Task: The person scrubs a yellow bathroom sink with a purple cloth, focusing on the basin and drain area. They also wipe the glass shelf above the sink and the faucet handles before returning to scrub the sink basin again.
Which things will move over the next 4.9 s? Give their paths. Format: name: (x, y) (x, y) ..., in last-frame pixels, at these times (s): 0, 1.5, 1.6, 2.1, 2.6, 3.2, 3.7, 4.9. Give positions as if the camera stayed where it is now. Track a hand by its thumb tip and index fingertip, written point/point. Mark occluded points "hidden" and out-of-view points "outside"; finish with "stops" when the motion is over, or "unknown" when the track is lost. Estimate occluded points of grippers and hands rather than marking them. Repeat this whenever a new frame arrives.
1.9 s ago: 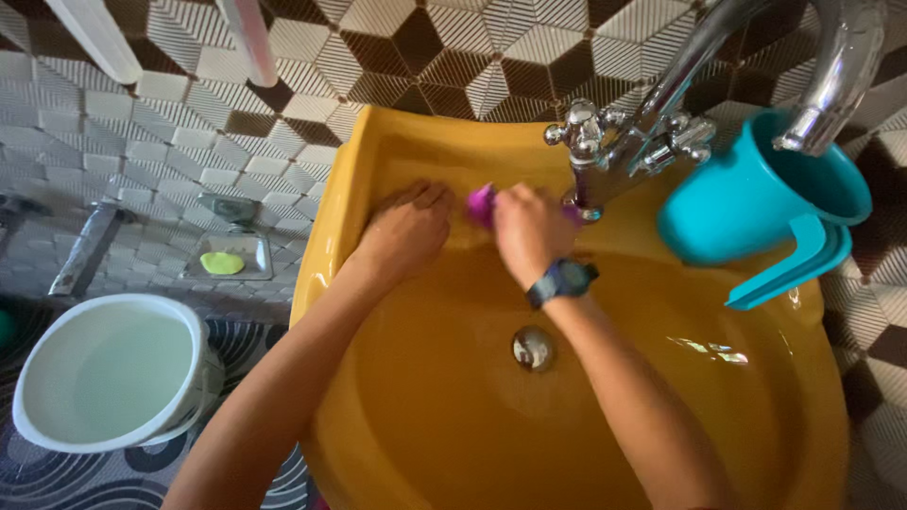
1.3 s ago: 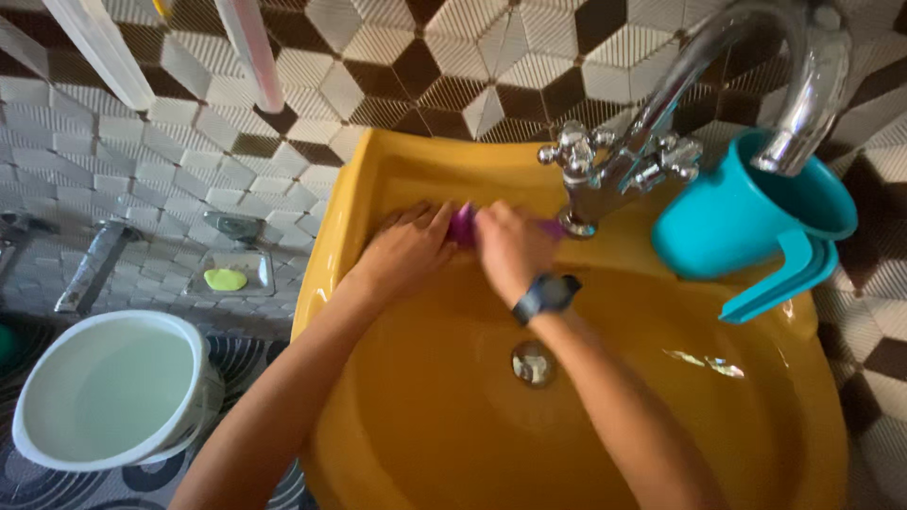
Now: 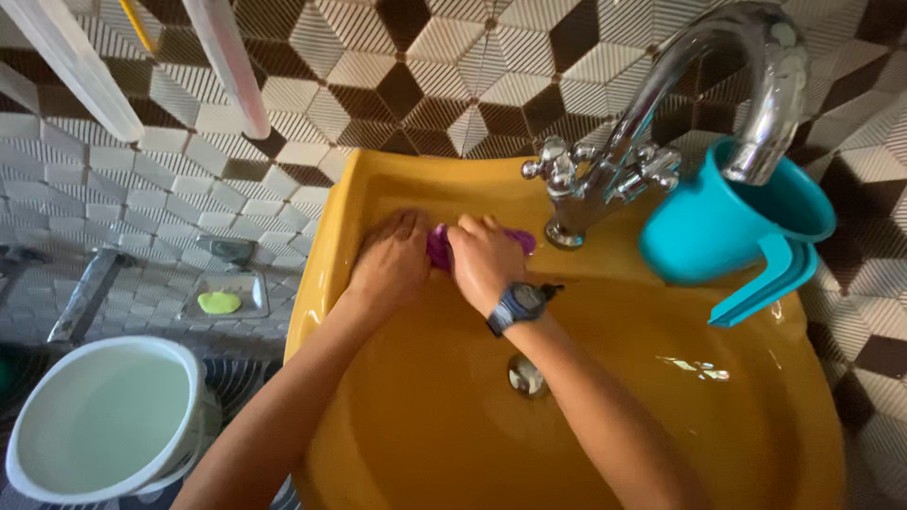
purple cloth: (445, 246) (402, 420) (424, 381) (461, 361) (463, 359) (443, 367) (454, 360) (420, 387)
left hand: (428, 260)/(419, 219) (382, 404)/(379, 388) (385, 391)/(382, 376) (379, 381)/(394, 340) (388, 375)/(395, 348) (377, 380)/(394, 350) (386, 375)/(390, 353) (392, 375)/(390, 371)
right hand: (461, 244)/(457, 242) (420, 407)/(414, 401) (435, 391)/(430, 384) (473, 373)/(469, 364) (466, 366)/(469, 361) (442, 381)/(435, 369) (457, 374)/(458, 357) (423, 386)/(418, 376)

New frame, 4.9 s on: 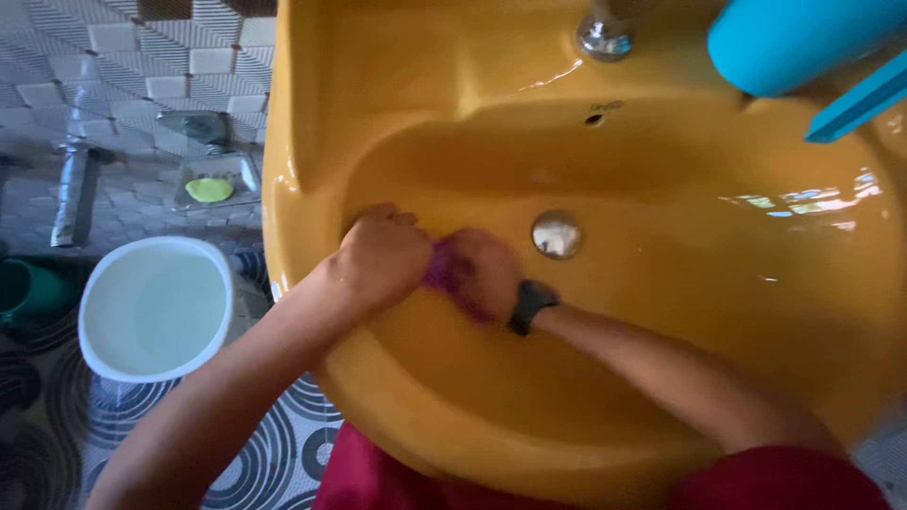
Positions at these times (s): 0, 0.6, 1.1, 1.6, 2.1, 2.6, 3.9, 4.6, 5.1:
purple cloth: (449, 273) (447, 264) (451, 236) (442, 228) (423, 217) (445, 223) (440, 224) (447, 225) (432, 225)
left hand: (416, 265)/(413, 260) (410, 209)/(422, 189) (407, 168)/(415, 121) (406, 166)/(411, 120) (407, 170)/(417, 125) (411, 174)/(416, 120) (390, 172)/(399, 114) stops
right hand: (452, 272)/(445, 262) (449, 260)/(446, 255) (458, 218)/(454, 206) (449, 204)/(444, 187) (443, 193)/(443, 186) (448, 190)/(450, 183) (441, 202)/(445, 204) stops

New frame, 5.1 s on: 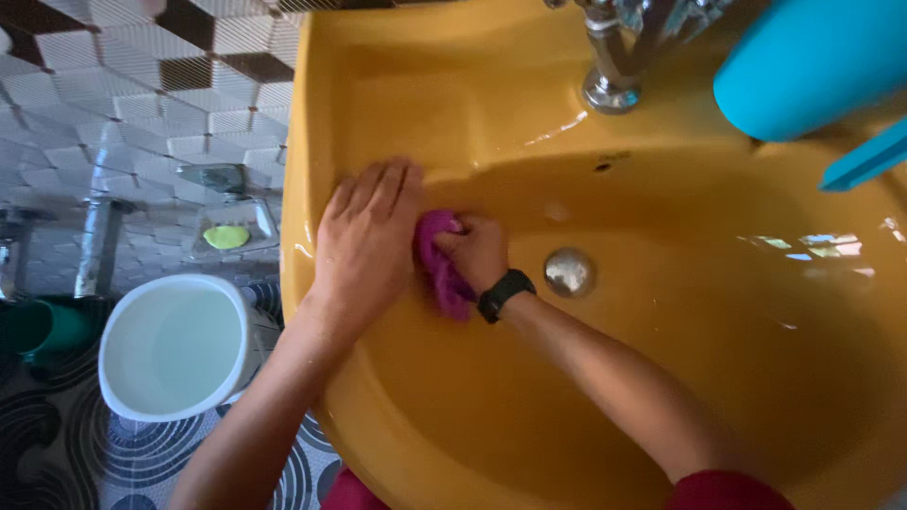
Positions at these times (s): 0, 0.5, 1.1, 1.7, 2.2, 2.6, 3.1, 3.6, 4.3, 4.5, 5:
purple cloth: (442, 262) (440, 263) (447, 263) (460, 263) (459, 260) (431, 256) (465, 262) (515, 258) (467, 352) (531, 316) (509, 298)
left hand: (401, 224)/(411, 167) (405, 220)/(416, 160) (401, 229)/(414, 165) (401, 222)/(409, 163) (391, 224)/(406, 162) (396, 226)/(409, 160) (396, 224)/(409, 162) (396, 214)/(409, 158) (412, 229)/(441, 185) (435, 282)/(461, 262) (463, 271)/(478, 256)
right hand: (447, 238)/(456, 236) (443, 235)/(447, 239) (452, 234)/(455, 235) (449, 234)/(449, 233) (452, 231)/(457, 234) (438, 230)/(446, 232) (459, 241)/(469, 234) (526, 276)/(525, 249) (479, 349)/(466, 319) (543, 325)/(531, 299) (503, 339)/(498, 300)

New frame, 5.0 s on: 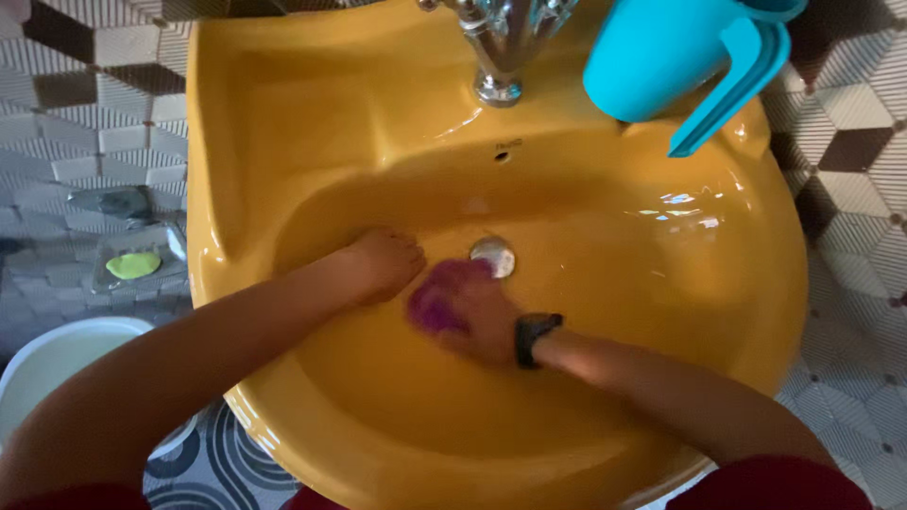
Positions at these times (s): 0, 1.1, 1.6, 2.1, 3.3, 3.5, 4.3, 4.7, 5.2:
purple cloth: (442, 296) (510, 248) (440, 280) (482, 335) (564, 293) (481, 331) (440, 384) (450, 384) (499, 285)
left hand: (399, 280)/(412, 264) (392, 268)/(396, 268) (399, 276)/(403, 270) (394, 272)/(398, 270) (397, 273)/(406, 266) (400, 271)/(410, 266) (394, 286)/(416, 275) (406, 328)/(420, 321) (417, 315)/(442, 267)
right hand: (441, 335)/(432, 300) (503, 273)/(516, 238) (447, 319)/(433, 279) (456, 325)/(479, 311) (556, 334)/(558, 314) (491, 370)/(492, 344) (456, 404)/(424, 369) (467, 408)/(429, 373) (504, 316)/(487, 288)

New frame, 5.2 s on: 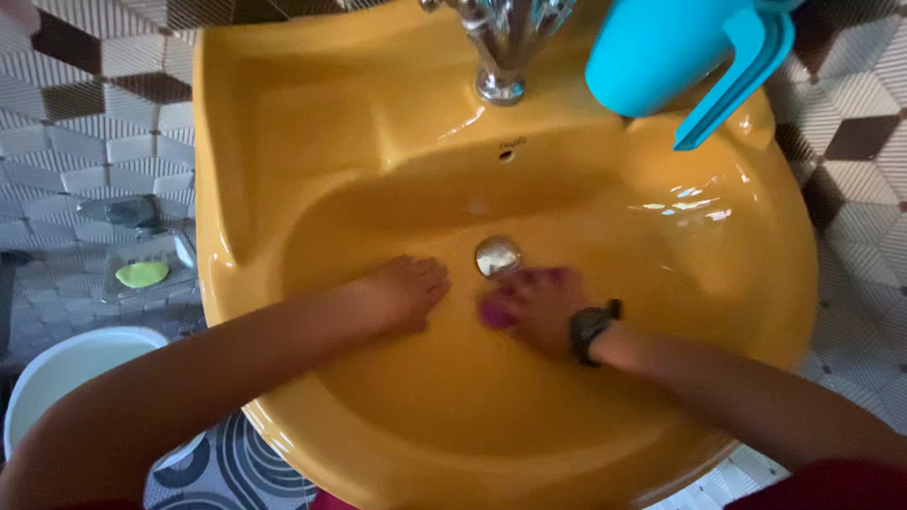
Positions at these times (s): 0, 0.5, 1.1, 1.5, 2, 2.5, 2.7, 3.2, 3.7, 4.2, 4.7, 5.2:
purple cloth: (506, 302) (507, 254) (472, 291) (542, 250) (499, 265) (427, 317) (523, 252) (447, 301) (424, 316) (472, 274) (530, 252) (492, 262)
left hand: (423, 330)/(449, 282) (434, 294)/(438, 246) (415, 280)/(418, 273) (411, 276)/(421, 270) (408, 268)/(429, 261) stops
right hand: (510, 332)/(493, 304) (488, 286)/(496, 277) (461, 323)/(456, 289) (515, 281)/(526, 237) (492, 301)/(485, 281) (426, 352)/(418, 311) (510, 277)/(515, 253) (448, 332)/(442, 296) (426, 354)/(417, 310) (469, 298)/(469, 275) (505, 289)/(513, 248) (484, 293)/(481, 279)

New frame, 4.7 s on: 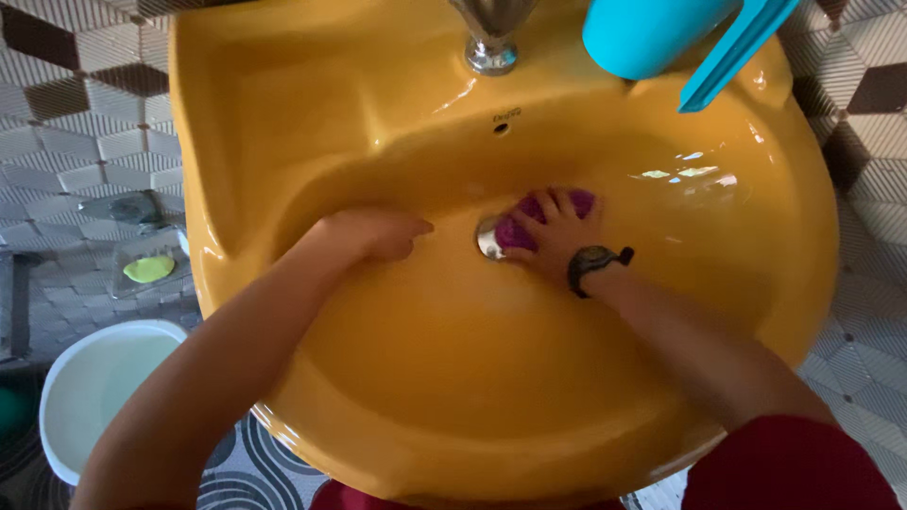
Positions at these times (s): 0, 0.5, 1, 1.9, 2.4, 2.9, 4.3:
purple cloth: (533, 217) (493, 230) (420, 289) (515, 216) (531, 213) (474, 281) outside
left hand: (399, 245)/(428, 228) (403, 247)/(426, 229) (402, 245)/(425, 227) (409, 253)/(426, 239) (413, 255)/(426, 240) (407, 276)/(416, 259) unknown
right hand: (509, 258)/(515, 213) (486, 265)/(482, 249) (424, 324)/(410, 287) (502, 247)/(510, 211) (500, 244)/(520, 201) (470, 273)/(468, 252) unknown

